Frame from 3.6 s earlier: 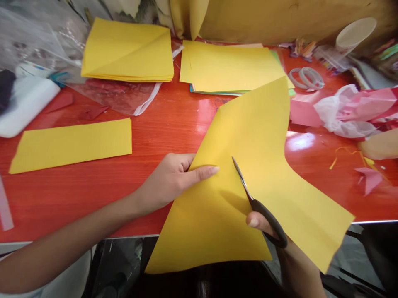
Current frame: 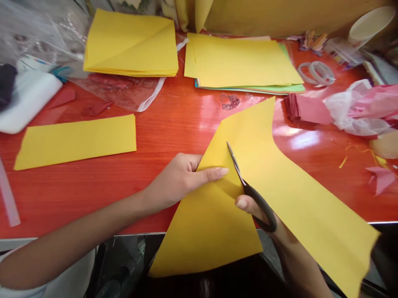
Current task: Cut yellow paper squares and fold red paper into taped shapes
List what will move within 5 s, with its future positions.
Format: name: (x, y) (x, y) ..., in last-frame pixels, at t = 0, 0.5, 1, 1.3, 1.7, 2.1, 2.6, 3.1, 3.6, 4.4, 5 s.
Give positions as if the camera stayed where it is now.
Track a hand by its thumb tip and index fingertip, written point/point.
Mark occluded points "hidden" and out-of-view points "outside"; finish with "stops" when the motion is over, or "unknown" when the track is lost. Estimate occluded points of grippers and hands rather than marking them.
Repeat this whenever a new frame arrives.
black-handled scissors: hidden (242, 193) (242, 191) (241, 189) (241, 184) (239, 182) (236, 184) (237, 184) (243, 173) (246, 171) (273, 177)
yellow paper sheet with diagonal fold: (208, 215) (202, 219) (204, 220) (205, 212) (205, 209) (205, 208) (203, 209) (201, 210) (198, 208) (192, 191) (197, 184)
yellow paper strip: (283, 184) (278, 181) (277, 180) (264, 172) (262, 168) (268, 168) (267, 168) (271, 170) (276, 143) stops
left hand: (230, 172)/(221, 186) (220, 151)/(220, 160) (221, 156)/(218, 170) (223, 162)/(220, 175) (222, 162)/(222, 173) (221, 161)/(223, 172) (218, 153)/(213, 166) (220, 159)/(215, 172) (215, 147)/(206, 163) (216, 149)/(209, 150) (211, 158)/(210, 154)

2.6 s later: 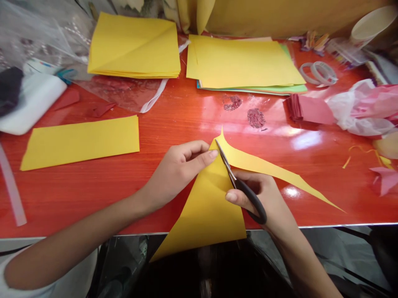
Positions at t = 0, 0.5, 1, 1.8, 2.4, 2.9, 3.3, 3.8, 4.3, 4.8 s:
black-handled scissors: (239, 184) (240, 184) (247, 173) (250, 172) (277, 177) (268, 202) (266, 200) (268, 204) (265, 201) (266, 199)
yellow paper sheet with diagonal fold: (206, 209) (205, 210) (202, 208) (195, 191) (200, 184) (206, 182) (210, 185) (207, 183) stops
yellow paper strip: (271, 168) (274, 170) (278, 143) stops
left hand: (222, 153)/(217, 167) (224, 159)/(218, 173) (218, 148)/(210, 164) (220, 150)/(213, 150) (214, 159)/(213, 155) (219, 161)/(217, 157) (225, 160)/(219, 160) (222, 159)/(218, 157) (219, 160)/(217, 157) (221, 161)/(220, 159)
right hand: (217, 200)/(219, 192) (221, 198)/(217, 191) (230, 182)/(226, 176) (225, 186)/(232, 166) (262, 187)/(248, 168) (256, 216)/(231, 191) (254, 212)/(228, 188) (255, 217)/(230, 192) (250, 215)/(232, 199) (253, 211)/(232, 191)

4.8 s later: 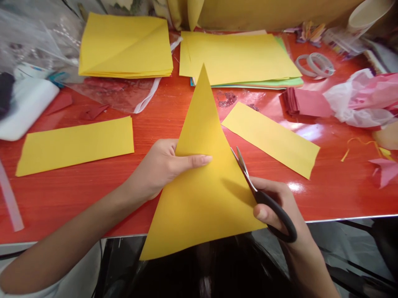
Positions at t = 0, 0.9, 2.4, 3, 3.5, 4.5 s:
black-handled scissors: (259, 196) (257, 195) (254, 191) (255, 192) (253, 191) (250, 189)
yellow paper sheet with diagonal fold: (201, 182) (203, 183) (205, 191) (204, 190) (204, 190) (202, 196)
left hand: (213, 159)/(213, 157) (212, 162)/(213, 159) (217, 168)/(216, 166) stops
right hand: (246, 209)/(226, 189) (242, 211)/(228, 194) (237, 209)/(224, 188) (239, 205)/(222, 189) (235, 204)/(223, 189) (229, 209)/(225, 188)

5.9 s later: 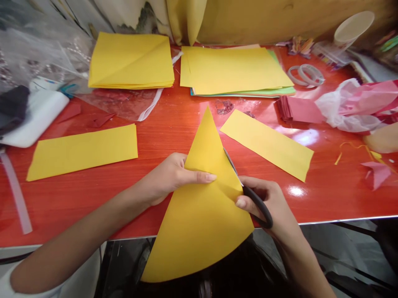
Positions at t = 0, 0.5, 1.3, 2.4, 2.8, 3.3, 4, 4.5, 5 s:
black-handled scissors: (246, 190) (247, 189) (246, 187) (244, 183) (244, 181) (242, 180) stops
yellow paper sheet with diagonal fold: (201, 207) (202, 209) (206, 216) (208, 223) (210, 227) (211, 231) (213, 234) (213, 236) (213, 237)
left hand: (218, 180)/(219, 177) (218, 180)/(220, 178) (219, 186)/(222, 181) (219, 189)/(225, 184) (221, 190)/(226, 185) (223, 192)/(227, 185) (224, 195)/(229, 189) (225, 197)/(230, 189) (227, 201)/(232, 191)
right hand: (228, 205)/(222, 190) (229, 200)/(218, 184) (230, 204)/(217, 183) (226, 201)/(218, 180) (227, 198)/(218, 180) (224, 199)/(219, 182) (225, 196)/(218, 180) (225, 194)/(219, 180) (224, 192)/(217, 178)

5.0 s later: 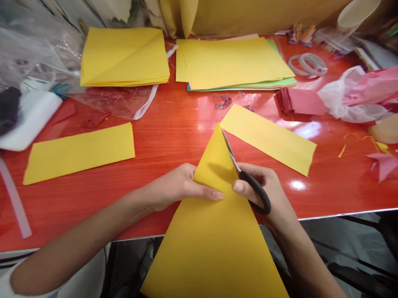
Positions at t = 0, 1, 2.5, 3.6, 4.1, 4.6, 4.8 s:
black-handled scissors: (243, 175) (241, 172) (247, 151) hidden hidden hidden hidden
yellow paper sheet with diagonal fold: (214, 237) (214, 240) (196, 181) (211, 155) (214, 158) (216, 156) (211, 162)
left hand: (227, 200)/(232, 189) (227, 203)/(234, 192) (199, 148)/(202, 147) (219, 180)/(209, 143) (220, 198)/(212, 154) (217, 196)/(213, 165) (215, 193)/(216, 170)
right hand: (224, 190)/(217, 176) (221, 187)/(215, 176) (250, 162)/(238, 143) (237, 157)/(232, 158) (238, 156)/(241, 166) (243, 156)/(238, 165) (239, 161)/(234, 159)

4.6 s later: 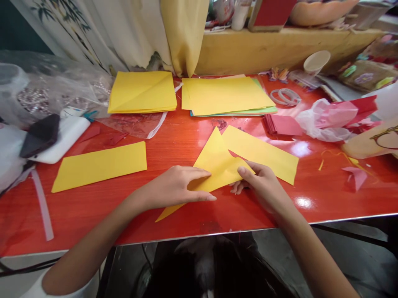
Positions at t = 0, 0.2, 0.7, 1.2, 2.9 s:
yellow paper sheet with diagonal fold: (215, 168) (210, 173) (206, 183) (204, 193) (127, 37)
left hand: (216, 199)/(213, 176) (214, 197)/(215, 180) (224, 193)/(223, 177) (223, 190)/(221, 185) (97, 45)/(96, 48)
right hand: (234, 168)/(232, 175) (232, 172)/(229, 171) (222, 183)/(224, 150) (220, 187)/(220, 152) (176, 73)/(175, 89)

